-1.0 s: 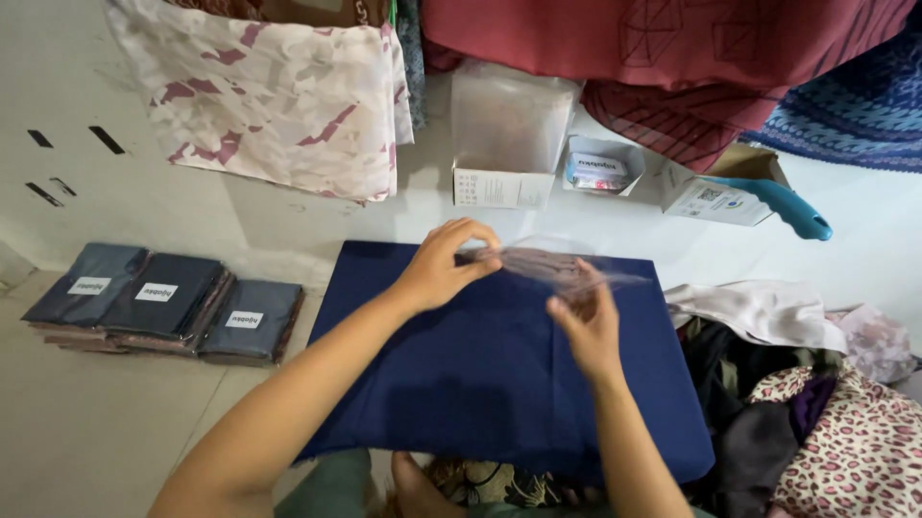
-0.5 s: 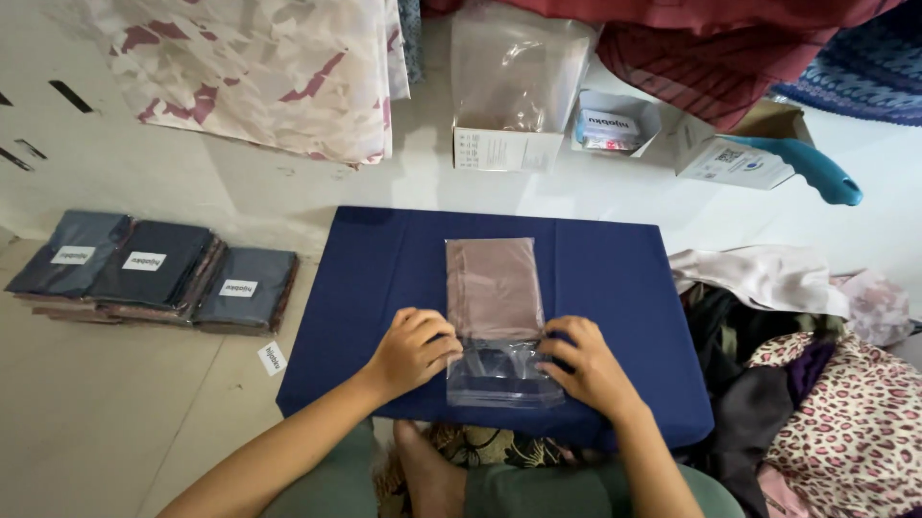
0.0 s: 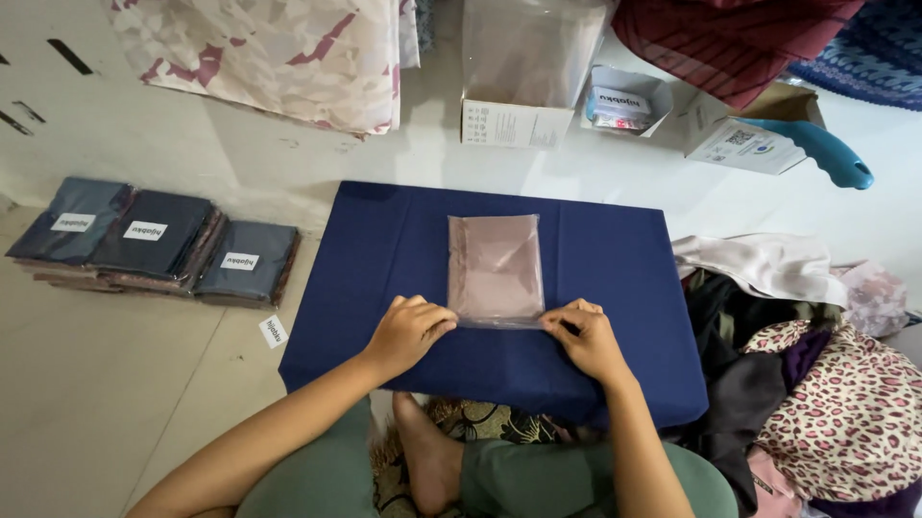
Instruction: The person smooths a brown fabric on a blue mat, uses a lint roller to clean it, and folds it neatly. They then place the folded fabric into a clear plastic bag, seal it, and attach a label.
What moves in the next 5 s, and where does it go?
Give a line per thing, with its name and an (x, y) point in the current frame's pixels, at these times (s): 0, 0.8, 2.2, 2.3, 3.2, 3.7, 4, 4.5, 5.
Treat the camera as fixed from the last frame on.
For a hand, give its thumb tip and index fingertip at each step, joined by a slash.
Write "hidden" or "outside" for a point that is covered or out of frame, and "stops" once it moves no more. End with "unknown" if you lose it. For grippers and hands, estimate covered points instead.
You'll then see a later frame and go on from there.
left hand: (455, 325)/(450, 324) (451, 341)/(453, 341) (445, 300)/(447, 305) (442, 297)/(434, 282) (492, 259)/(488, 226) (489, 263)/(490, 229) (487, 265)/(489, 231) (492, 268)/(489, 233) (494, 259)/(488, 229)
right hand: (544, 326)/(542, 321) (551, 348)/(548, 345) (539, 284)/(547, 296) (538, 284)/(546, 296) (497, 252)/(507, 226) (496, 255)/(507, 232) (495, 256)/(504, 232) (495, 255)/(503, 233) (504, 253)/(510, 226)

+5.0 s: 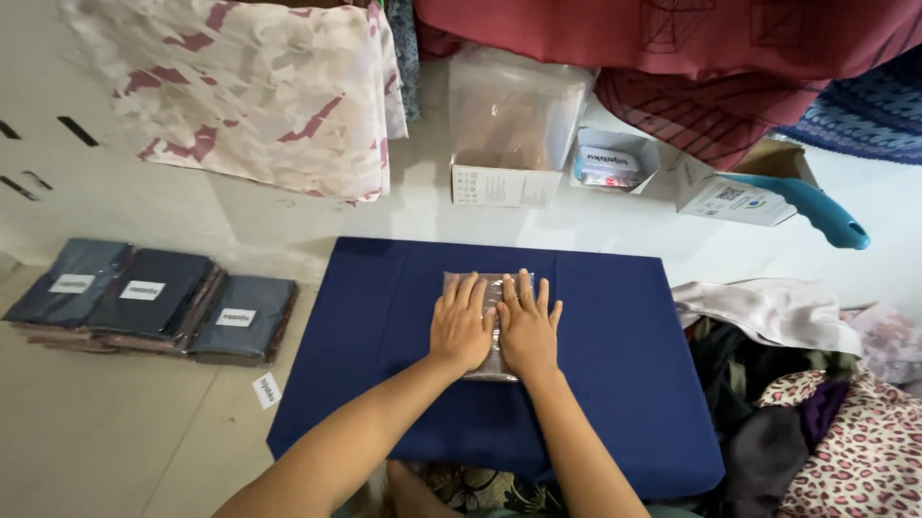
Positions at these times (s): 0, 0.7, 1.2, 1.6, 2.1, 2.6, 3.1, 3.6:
clear plastic bag with folded brown fabric: (488, 325) (490, 327) (490, 325) (492, 323) (500, 351) (497, 346) stops
left hand: (492, 312)/(485, 282) (491, 315)/(486, 282) (472, 397)/(475, 352) (466, 355)/(463, 340) (473, 307)/(446, 280) (496, 335)/(490, 297) (494, 336)/(490, 299) (503, 311)/(496, 277)
right hand: (501, 307)/(507, 278) (499, 311)/(496, 285) (500, 307)/(498, 281) (525, 400)/(530, 337) (538, 308)/(541, 311) (507, 331)/(514, 293) (500, 329)/(510, 297) (544, 314)/(545, 290)

